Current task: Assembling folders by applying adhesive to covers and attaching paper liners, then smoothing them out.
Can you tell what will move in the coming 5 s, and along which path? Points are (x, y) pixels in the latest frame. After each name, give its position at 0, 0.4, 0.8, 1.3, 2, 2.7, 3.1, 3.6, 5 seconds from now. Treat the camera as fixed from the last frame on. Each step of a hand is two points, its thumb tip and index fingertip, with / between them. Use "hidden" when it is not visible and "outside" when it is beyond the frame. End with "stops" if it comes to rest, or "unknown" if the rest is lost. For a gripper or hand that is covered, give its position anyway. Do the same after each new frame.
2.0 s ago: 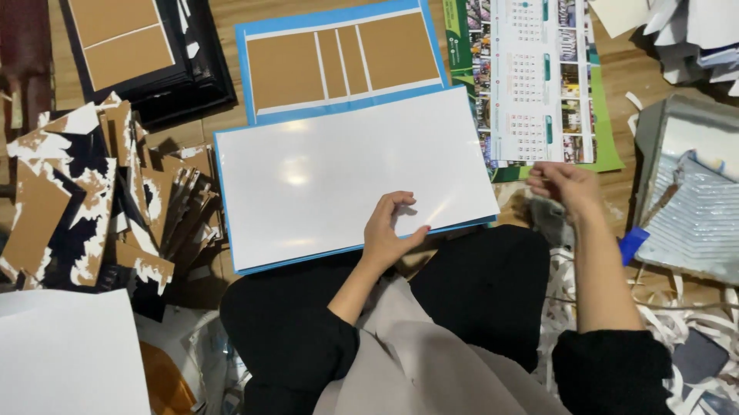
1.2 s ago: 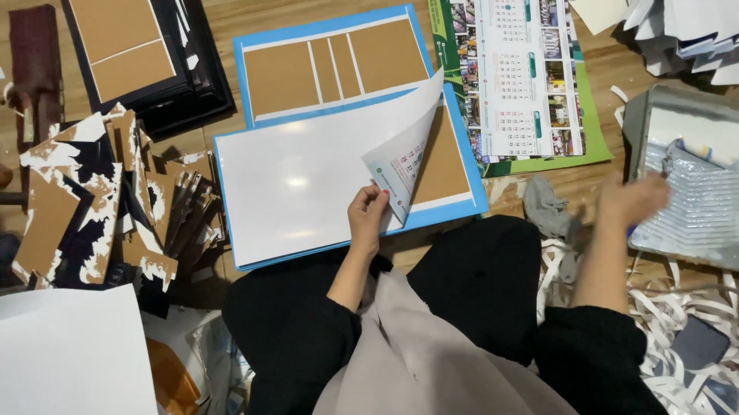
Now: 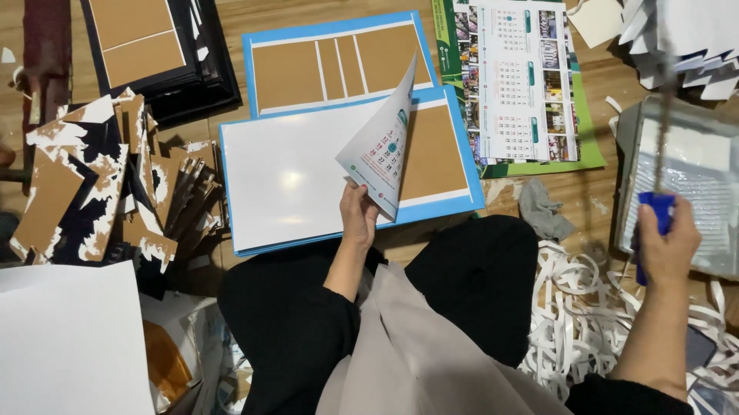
glue roller with blue handle: (663, 144) (474, 182) (450, 192) (485, 183) (476, 188) (450, 192) (462, 178) (452, 183) (501, 146)
right hand: (644, 210)/(659, 196) (550, 242)/(552, 209) (525, 239)/(524, 206) (567, 244)/(570, 212) (553, 248)/(555, 213) (533, 245)/(533, 212) (542, 238)/(547, 204) (533, 246)/(539, 209) (553, 217)/(561, 193)

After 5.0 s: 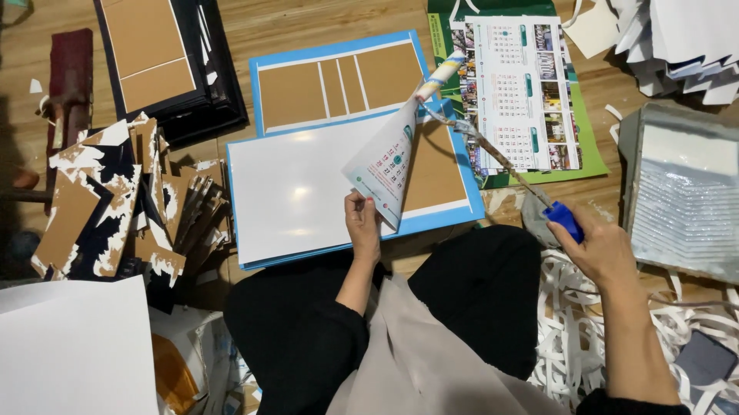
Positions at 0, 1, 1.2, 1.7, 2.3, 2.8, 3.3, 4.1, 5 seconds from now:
white glossy liner sheet with calendar print on the back: (326, 184) (347, 179) (355, 178) (352, 179) (354, 177) (353, 177) (353, 176) (350, 177) (356, 177)
glue roller with blue handle: (499, 158) (643, 231) stops
left hand: (370, 200)/(367, 200) (433, 220)/(428, 214) (446, 231)/(442, 220) (337, 198)/(329, 185) (233, 206)/(232, 198) (269, 217)/(244, 200) (310, 250)/(296, 233) (312, 247)/(302, 248) (248, 239)/(244, 253)
right hand: (553, 227)/(561, 203) (594, 201)/(609, 192) (524, 165)/(524, 160) (482, 161)/(484, 170) (466, 167)/(472, 169) (471, 174)/(478, 168) (477, 197)/(489, 197) (477, 202)/(487, 204) (475, 197)/(487, 206)

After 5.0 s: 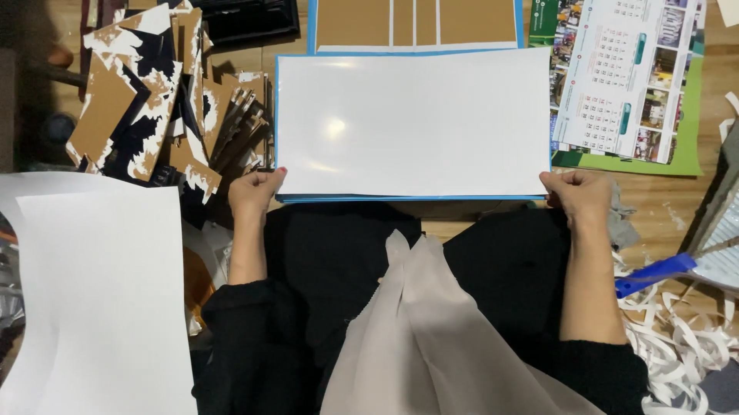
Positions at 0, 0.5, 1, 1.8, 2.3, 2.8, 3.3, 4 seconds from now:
left hand: (284, 170)/(278, 184) (283, 171)/(274, 189) (281, 172)/(273, 189) (281, 172)/(278, 187) (282, 173)/(276, 182) (281, 174)/(274, 183) (279, 180)/(275, 175) (408, 117)/(389, 83)
right hand: (541, 172)/(552, 186) (541, 172)/(550, 186) (543, 173)/(552, 185) (543, 175)/(552, 185) (544, 174)/(553, 176) (542, 182)/(549, 181) (542, 181)/(557, 189) (489, 98)/(526, 70)

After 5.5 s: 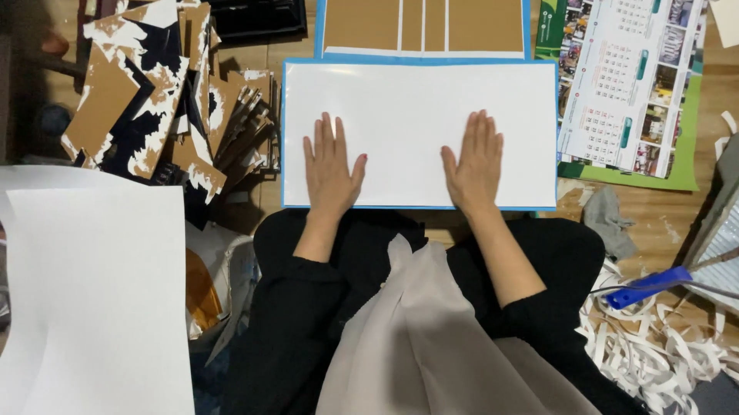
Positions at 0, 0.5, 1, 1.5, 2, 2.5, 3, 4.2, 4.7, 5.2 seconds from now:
grey cloth: (607, 221) (593, 210) (635, 192) (410, 118) (561, 132) (394, 141) (390, 72) (297, 80) (307, 64) (347, 56)
left hand: (366, 154)/(339, 120) (342, 160)/(300, 130) (398, 158)/(374, 118) (382, 148)/(356, 112) (392, 145)/(356, 114) (359, 167)/(341, 110) (395, 180)/(400, 163) (410, 186)/(399, 148) (411, 185)/(396, 138) (411, 180)/(399, 133)
right hand: (444, 147)/(473, 115) (589, 176)/(603, 179) (625, 170)/(638, 178) (391, 143)/(393, 111) (510, 135)/(556, 117) (380, 174)/(384, 142) (378, 109)/(381, 77) (294, 124)/(283, 85) (315, 106)/(304, 69) (375, 71)/(379, 55)

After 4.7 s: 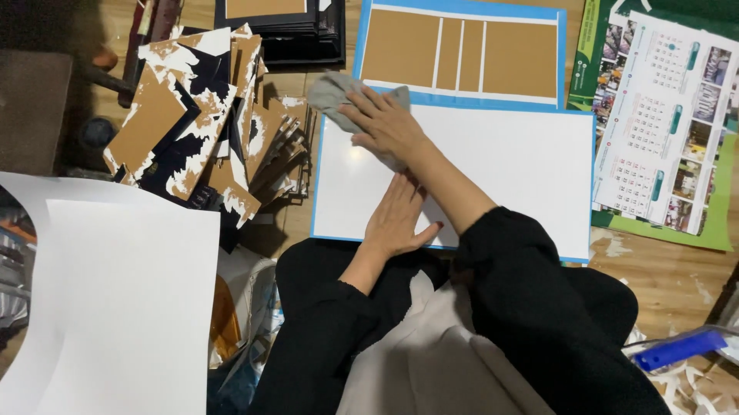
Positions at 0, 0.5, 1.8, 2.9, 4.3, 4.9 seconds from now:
grey cloth: (353, 103) (390, 97) (551, 124) (562, 248) (500, 235) (510, 232)
left hand: (444, 227)/(432, 178) (444, 221)/(435, 173) (430, 226)/(398, 153) (346, 171)/(358, 132) (411, 222)/(398, 165) (377, 185)/(373, 137)
right hand: (352, 139)/(345, 102) (413, 109)/(418, 94) (522, 134)/(530, 108) (531, 257)/(547, 233) (470, 250)/(467, 238) (483, 264)/(480, 239)

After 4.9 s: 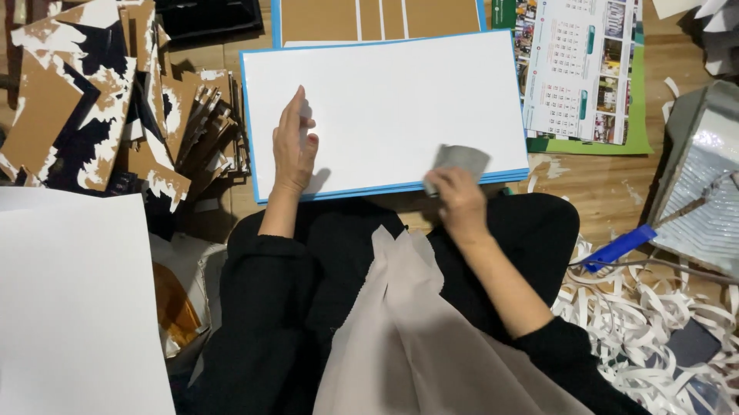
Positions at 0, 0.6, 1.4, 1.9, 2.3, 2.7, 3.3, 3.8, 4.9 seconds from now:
grey cloth: (457, 167) (552, 155) (293, 171) (475, 150) (380, 159) (368, 51) (384, 180) (391, 49) (405, 67)
left hand: (313, 137)/(302, 90) (278, 114)/(287, 87) (219, 93)/(278, 82) (278, 117)/(285, 94) (321, 114)/(294, 80) stops
right hand: (438, 204)/(430, 179) (554, 161)/(560, 144) (261, 188)/(266, 193) (459, 154)/(456, 148) (372, 163)/(367, 159) (360, 54)/(359, 55) (371, 186)/(367, 180) (385, 54)/(386, 45) (393, 67)/(391, 68)

